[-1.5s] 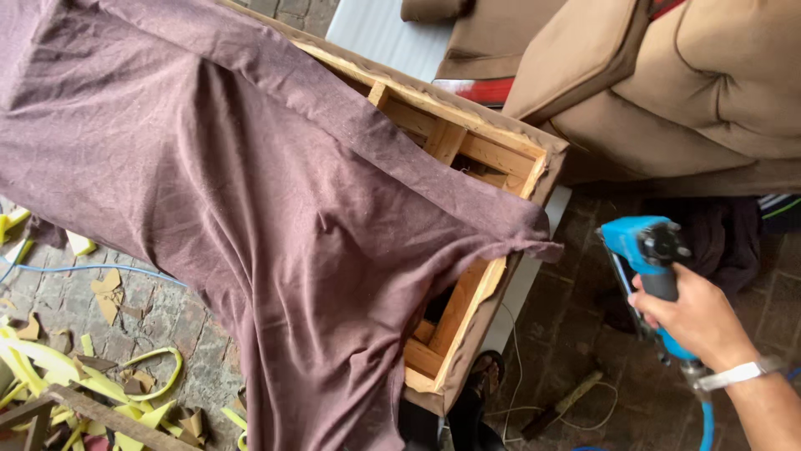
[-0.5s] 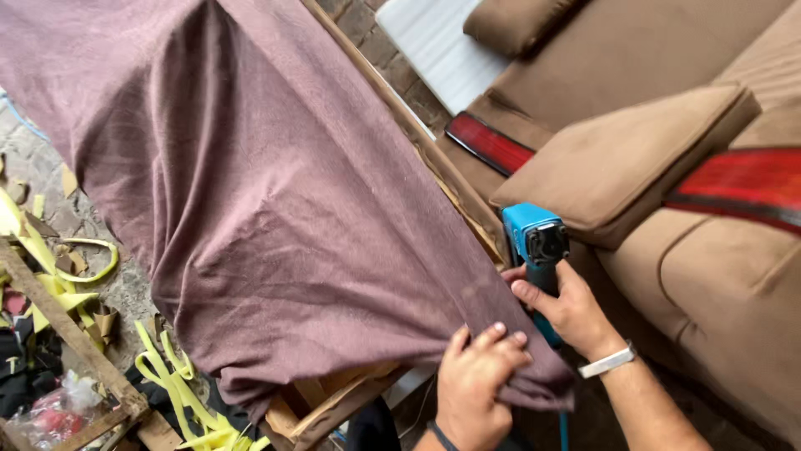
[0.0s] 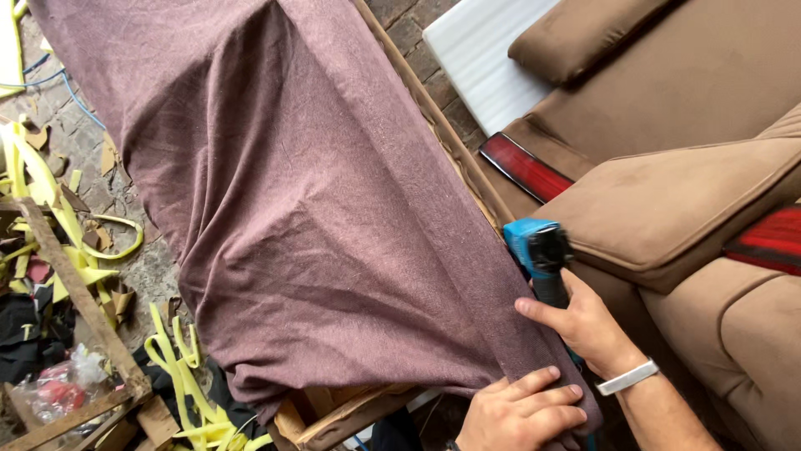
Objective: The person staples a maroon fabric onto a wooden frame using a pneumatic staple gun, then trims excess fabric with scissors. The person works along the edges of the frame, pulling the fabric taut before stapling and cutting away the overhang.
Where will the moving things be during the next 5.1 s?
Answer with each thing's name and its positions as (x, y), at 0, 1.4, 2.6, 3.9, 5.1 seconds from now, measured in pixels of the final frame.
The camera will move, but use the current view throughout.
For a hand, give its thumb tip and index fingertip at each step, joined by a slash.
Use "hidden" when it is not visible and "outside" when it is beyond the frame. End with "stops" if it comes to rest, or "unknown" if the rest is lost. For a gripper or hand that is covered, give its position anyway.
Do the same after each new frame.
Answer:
blue pneumatic staple gun: (542, 263) (547, 252) (549, 263) (587, 325) (536, 266)
large maroon fabric sheet: (300, 219) (280, 198) (285, 193) (296, 213) (278, 140)
left hand: (568, 433)/(573, 411) (423, 319)/(433, 289) (493, 312)/(506, 280) (520, 324)/(533, 274) (456, 196)/(486, 167)
right hand: (518, 300)/(527, 282) (536, 282)/(551, 270) (536, 285)/(556, 280) (587, 356)/(599, 345) (509, 265)/(515, 261)

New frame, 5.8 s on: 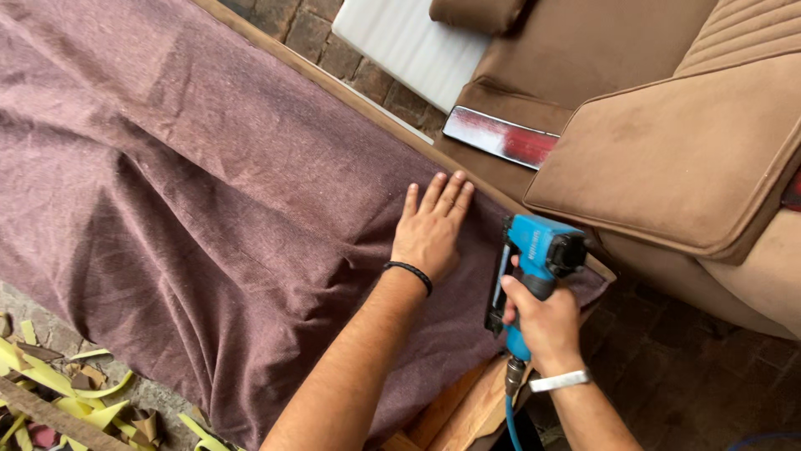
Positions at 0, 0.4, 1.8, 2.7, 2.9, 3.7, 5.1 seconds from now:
blue pneumatic staple gun: (533, 269) (515, 249) (469, 204) (416, 150) (407, 137) (469, 160) (446, 153)
large maroon fabric sheet: (238, 213) (242, 211) (163, 137) (153, 133) (148, 140) (166, 150) (166, 150)
left hand: (448, 234)/(469, 181) (432, 215)/(455, 163) (409, 197)/(384, 140) (369, 143)/(386, 91) (348, 136)/(355, 81) (409, 206)/(386, 146) (394, 189)/(374, 130)
right hand: (508, 282)/(511, 269) (487, 261)/(490, 248) (443, 216)/(446, 199) (389, 165)/(395, 157) (383, 154)/(389, 149) (460, 183)/(439, 167) (431, 178)/(411, 160)

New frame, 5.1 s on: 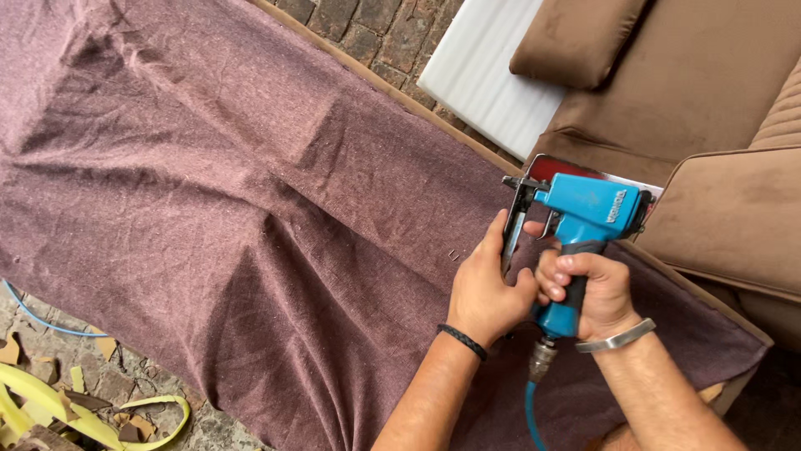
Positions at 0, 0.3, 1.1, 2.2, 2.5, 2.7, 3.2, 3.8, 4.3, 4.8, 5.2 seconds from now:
blue pneumatic staple gun: (578, 233) (569, 235) (485, 202) (505, 198) (640, 352) (689, 416) (705, 420) (763, 392) (775, 426) outside outside
large maroon fabric sheet: (275, 219) (275, 219) (273, 248) (272, 254) (278, 254) (298, 278) (452, 340) (554, 395) outside (550, 426) (586, 449)
left hand: (526, 270)/(498, 208) (520, 277)/(487, 222) (475, 345)/(459, 323) (479, 341)/(459, 320) (471, 337)/(449, 317) (465, 335)/(445, 315) outside outside outside outside outside
right hand: (566, 260)/(529, 235) (555, 256)/(523, 234) (460, 219)/(461, 204) (483, 222)/(485, 208) (616, 376)/(644, 388) (671, 445)/(690, 425) (692, 445)/(700, 440) (744, 411)/(739, 402) (751, 441)/(744, 426) outside outside

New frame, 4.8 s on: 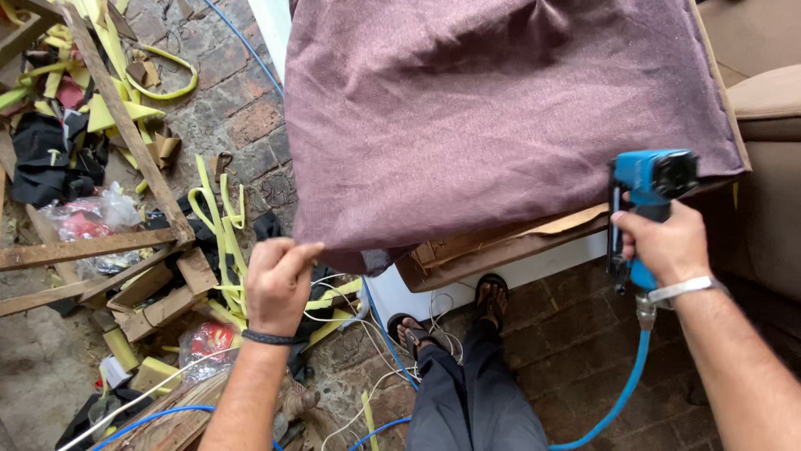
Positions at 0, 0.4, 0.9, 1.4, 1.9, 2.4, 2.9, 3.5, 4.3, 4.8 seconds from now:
blue pneumatic staple gun: (648, 203) (561, 268) (557, 300) (543, 305) (540, 300) (539, 296) (541, 300) (536, 303) (511, 279) (531, 283)
large maroon fabric sheet: (494, 119) (518, 117) (522, 134) (542, 119) (540, 89) (528, 63) (513, 81) (516, 89) (521, 104) (523, 101)
left hand: (318, 261)/(311, 247) (438, 255)/(423, 212) (423, 290)/(433, 271) (413, 266)/(431, 240) (396, 229)/(394, 224) (390, 185)/(382, 175) (375, 236)/(387, 223) (446, 244)/(449, 218) (436, 270)/(448, 250) (429, 260)/(435, 251)
right hand: (617, 217)/(622, 208) (537, 294)/(547, 300) (535, 328)/(546, 336) (524, 334)/(534, 344) (523, 327)/(533, 336) (522, 325)/(533, 333) (525, 326)/(537, 334) (521, 330)/(534, 340) (510, 315)/(525, 314) (521, 319)/(534, 329)

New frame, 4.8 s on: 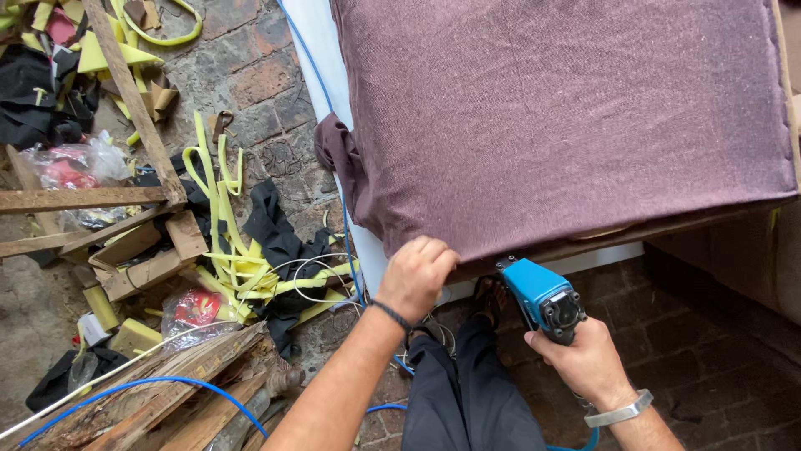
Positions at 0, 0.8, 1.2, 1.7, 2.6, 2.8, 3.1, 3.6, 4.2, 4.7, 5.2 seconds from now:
blue pneumatic staple gun: (543, 301) (519, 268) (673, 281) (733, 278) outside outside (772, 167) (658, 192) (579, 216) (530, 239) (476, 254)
large maroon fabric sheet: (563, 119) (571, 120) (517, 117) (458, 81) (462, 69) (459, 77) (471, 88) (470, 106) (485, 117) (519, 128) (525, 124)
left hand: (446, 268)/(453, 259) (446, 268)/(452, 250) (551, 240)/(545, 211) (578, 209)/(571, 180) (572, 211)/(597, 186) (571, 216)/(598, 192) (532, 231)/(549, 216) (525, 241)/(540, 220) (478, 263)/(491, 234) (451, 274)/(460, 244) (420, 280)/(431, 252)
right hand: (530, 336)/(542, 347) (518, 323)/(532, 319) (597, 335)/(608, 348) (608, 336)/(614, 351) (668, 236)/(669, 228) (642, 251)/(643, 246) (626, 267)/(625, 263) (577, 281)/(580, 277) (540, 296)/(554, 306) (510, 305)/(529, 313) (491, 318)/(506, 313)

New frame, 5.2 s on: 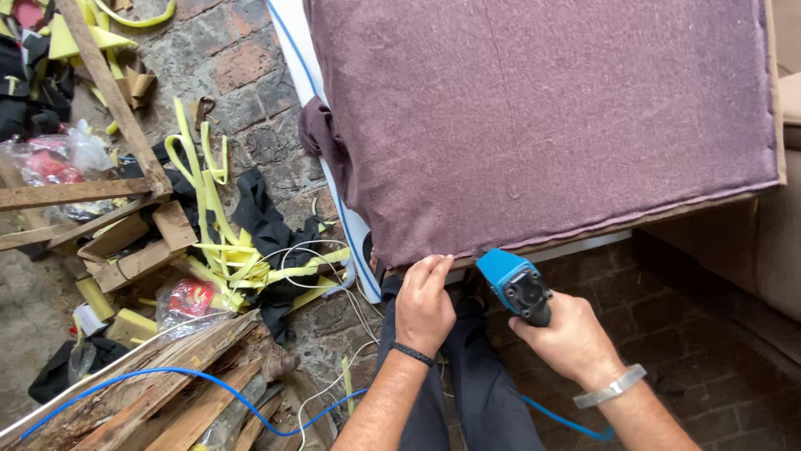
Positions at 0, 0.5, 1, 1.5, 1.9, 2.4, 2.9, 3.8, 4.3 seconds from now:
blue pneumatic staple gun: (516, 287) (506, 303) (445, 320) (437, 279) (357, 230) hidden hidden hidden hidden
large maroon fabric sheet: (544, 119) (533, 125) (534, 114) (522, 102) (507, 75) outside stops
left hand: (435, 284)/(447, 255) (408, 267)/(407, 261) (408, 274)/(412, 269) (409, 271)/(413, 264) (403, 271)/(404, 264) (322, 367)/(335, 329) unknown
right hand: (510, 321)/(524, 314) (520, 321)/(542, 330) (494, 333)/(502, 313) (515, 303)/(527, 278) (561, 224)/(596, 172) (518, 238)/(535, 198) (412, 198)/(410, 174) outside outside

